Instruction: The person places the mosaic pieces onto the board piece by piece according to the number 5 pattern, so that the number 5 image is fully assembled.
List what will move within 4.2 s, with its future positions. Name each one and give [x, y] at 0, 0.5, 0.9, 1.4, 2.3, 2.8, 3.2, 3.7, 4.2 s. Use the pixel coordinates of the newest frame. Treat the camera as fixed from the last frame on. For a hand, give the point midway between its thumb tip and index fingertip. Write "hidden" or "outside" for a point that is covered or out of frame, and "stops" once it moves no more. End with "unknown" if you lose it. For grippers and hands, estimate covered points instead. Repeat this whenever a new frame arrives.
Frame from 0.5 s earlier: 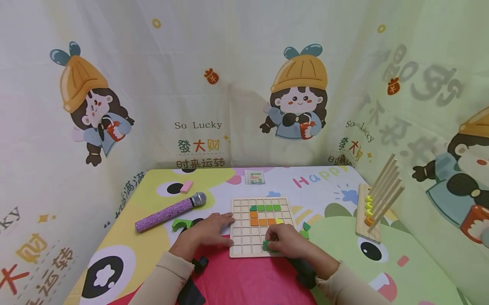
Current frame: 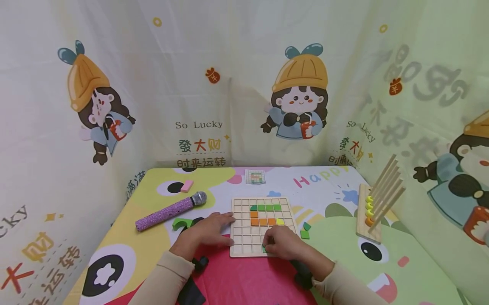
dark green rounded-corner mosaic tile: [306, 226] [306, 226] [306, 225] [306, 224] [299, 222] [275, 232] [259, 243] [256, 247] [256, 247]
right hand: [268, 252] [274, 240] [300, 229] [309, 230] [300, 225] [277, 234] [261, 246] [258, 248] [258, 249]

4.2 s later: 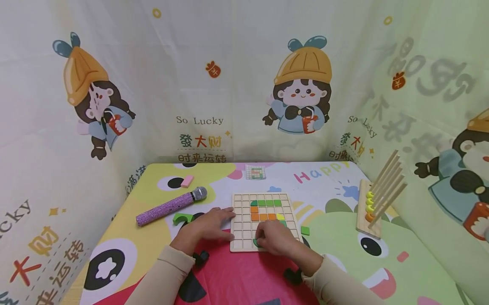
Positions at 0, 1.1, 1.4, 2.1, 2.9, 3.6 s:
light green square mosaic tile: [305, 230] [305, 230] [305, 229] [286, 224] [261, 231] [255, 232]
right hand: [257, 244] [305, 233] [306, 233] [289, 226] [264, 232] [256, 235]

